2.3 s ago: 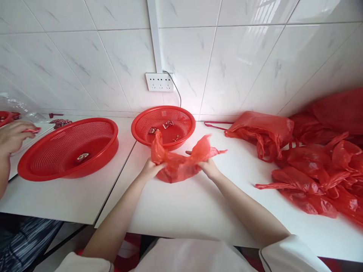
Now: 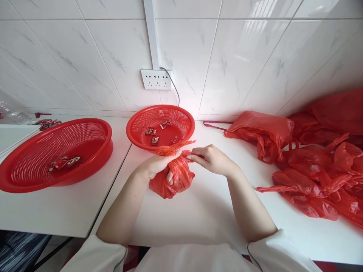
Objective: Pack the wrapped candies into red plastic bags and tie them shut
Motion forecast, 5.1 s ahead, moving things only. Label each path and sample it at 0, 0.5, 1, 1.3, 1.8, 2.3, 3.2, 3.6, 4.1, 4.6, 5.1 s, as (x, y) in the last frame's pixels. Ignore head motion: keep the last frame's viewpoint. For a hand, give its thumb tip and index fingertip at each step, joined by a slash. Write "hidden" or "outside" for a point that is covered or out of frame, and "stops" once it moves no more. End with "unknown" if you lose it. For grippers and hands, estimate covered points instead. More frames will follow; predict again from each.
red plastic bag with candies: (172, 176) (170, 155) (175, 171) (173, 169) (173, 160) (169, 164) (168, 166) (176, 179) (219, 174) (351, 160) (333, 159)
left hand: (178, 152)/(182, 168) (167, 137)/(174, 137) (179, 151)/(186, 152) (180, 155)/(181, 159) (177, 154)/(178, 135) (168, 144)/(171, 164) (154, 143)/(155, 157) (159, 149)/(160, 146) (143, 149)/(148, 159) (153, 154)/(153, 159) (152, 155)/(152, 161)
right hand: (190, 157)/(196, 164) (185, 163)/(192, 171) (189, 166)/(177, 142) (186, 162)/(178, 148) (183, 163)/(180, 139) (185, 153)/(185, 154) (213, 157)/(214, 163) (187, 167)/(190, 163) (225, 161)/(217, 161) (334, 140)/(330, 141) (254, 136)/(257, 135)

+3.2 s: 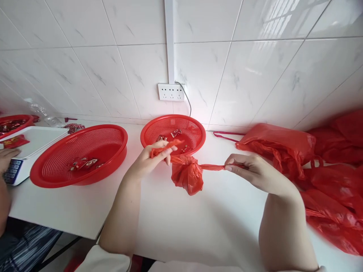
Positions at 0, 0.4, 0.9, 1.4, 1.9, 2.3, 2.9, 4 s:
red plastic bag with candies: (187, 173) (191, 187) (234, 186) outside outside outside outside hidden
red plastic bag: hidden hidden hidden hidden (277, 139) (261, 144) (245, 151) (199, 164)
stack of flat red plastic bags: (277, 144) (277, 144) (277, 144) (277, 144) (277, 144) (256, 141) (241, 146) (249, 141)
left hand: (170, 150)/(170, 163) (173, 156)/(173, 154) (156, 155)/(160, 165) (164, 161)/(164, 166) (164, 162)/(163, 168) (167, 164)/(166, 171) (204, 176)/(203, 180) (170, 155)/(179, 156)
right hand: (227, 168)/(228, 175) (200, 176)/(202, 172) (239, 174)/(230, 172) outside (270, 149)/(274, 148) (274, 133)/(272, 136) (253, 156)/(250, 152) (241, 150)/(234, 143)

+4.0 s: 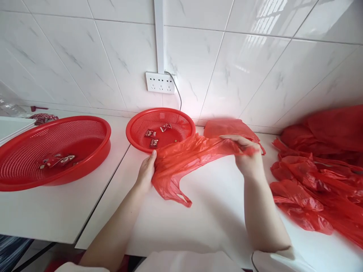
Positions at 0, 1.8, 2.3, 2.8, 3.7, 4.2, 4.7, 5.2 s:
red plastic bag: (187, 160) (188, 183) (185, 180) (182, 181) stops
small red plastic colander: (161, 131) (161, 131) (161, 131) (161, 131) (161, 131) (164, 126) (173, 121) (168, 118)
red wrapped candy: (176, 143) (176, 143) (176, 143) (176, 143) (176, 143) (178, 138) (186, 154) (191, 155)
red wrapped candy: (154, 142) (154, 142) (154, 142) (154, 142) (154, 142) (155, 135) (176, 157) (170, 156)
red wrapped candy: (150, 134) (150, 134) (150, 134) (150, 134) (150, 134) (148, 120) (173, 150) (169, 148)
red wrapped candy: (165, 127) (165, 127) (165, 127) (165, 127) (165, 127) (166, 111) (182, 145) (178, 143)
left hand: (158, 152)/(167, 153) (161, 182)/(166, 174) (177, 187)/(179, 171) (170, 188)/(174, 177) (155, 154)/(160, 158) (161, 159)/(162, 158) (167, 164)/(170, 160) (163, 162)/(166, 156)
right hand: (229, 146)/(222, 139) (195, 176)/(190, 175) unknown

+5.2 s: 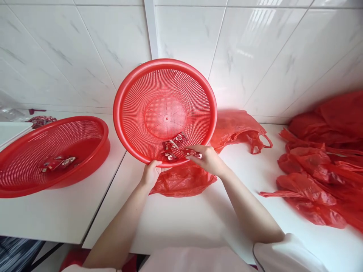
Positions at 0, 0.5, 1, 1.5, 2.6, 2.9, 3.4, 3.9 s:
small red plastic colander: (166, 115) (167, 117) (168, 117) (164, 116) (165, 115) (163, 115) (178, 119) (176, 120)
red wrapped candy: (192, 153) (191, 154) (188, 154) (175, 181) stops
red wrapped candy: (171, 154) (172, 155) (171, 155) (169, 154) (182, 157) (188, 172) (189, 185) (189, 185)
red wrapped candy: (169, 146) (170, 147) (170, 147) (168, 146) (169, 146) (168, 145) (177, 150) (177, 150)
red wrapped candy: (179, 140) (180, 141) (179, 141) (178, 140) (179, 140) (178, 140) (188, 144) (187, 146)
left hand: (162, 161)/(165, 155) (163, 161)/(166, 156) (163, 162)/(168, 158) (162, 161)/(166, 155) (163, 161)/(166, 157) (162, 161)/(166, 154) (170, 166)/(174, 161) (168, 165)/(172, 157)
right hand: (189, 157)/(183, 149) (190, 152)/(185, 151) (187, 158)/(181, 149) (189, 169)/(189, 166) (188, 152)/(184, 154) (189, 164)/(188, 166) (186, 157)/(180, 151) (178, 171)/(172, 161)

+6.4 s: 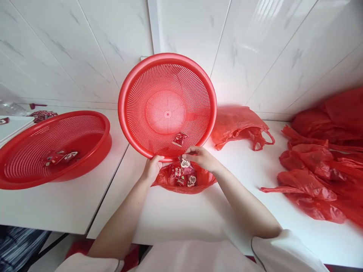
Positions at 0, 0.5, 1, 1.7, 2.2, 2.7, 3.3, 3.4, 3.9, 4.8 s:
small red plastic colander: (167, 110) (168, 111) (174, 116) (174, 117) (173, 118) (173, 118) (173, 119) (172, 118) (169, 118) (165, 116)
red wrapped candy: (185, 162) (172, 178) stops
red wrapped candy: (180, 139) (181, 139) (186, 158) (198, 138) (197, 146) (205, 152) (205, 153) (201, 152) (195, 154) (187, 159)
right hand: (183, 157)/(185, 157) (189, 154)/(188, 155) (185, 164)/(180, 153) (196, 140)/(193, 138) (199, 133)/(195, 141) (204, 131)/(203, 149) (202, 131)/(199, 151) (198, 134)/(195, 150) (191, 153)/(186, 149) (194, 156)/(191, 152)

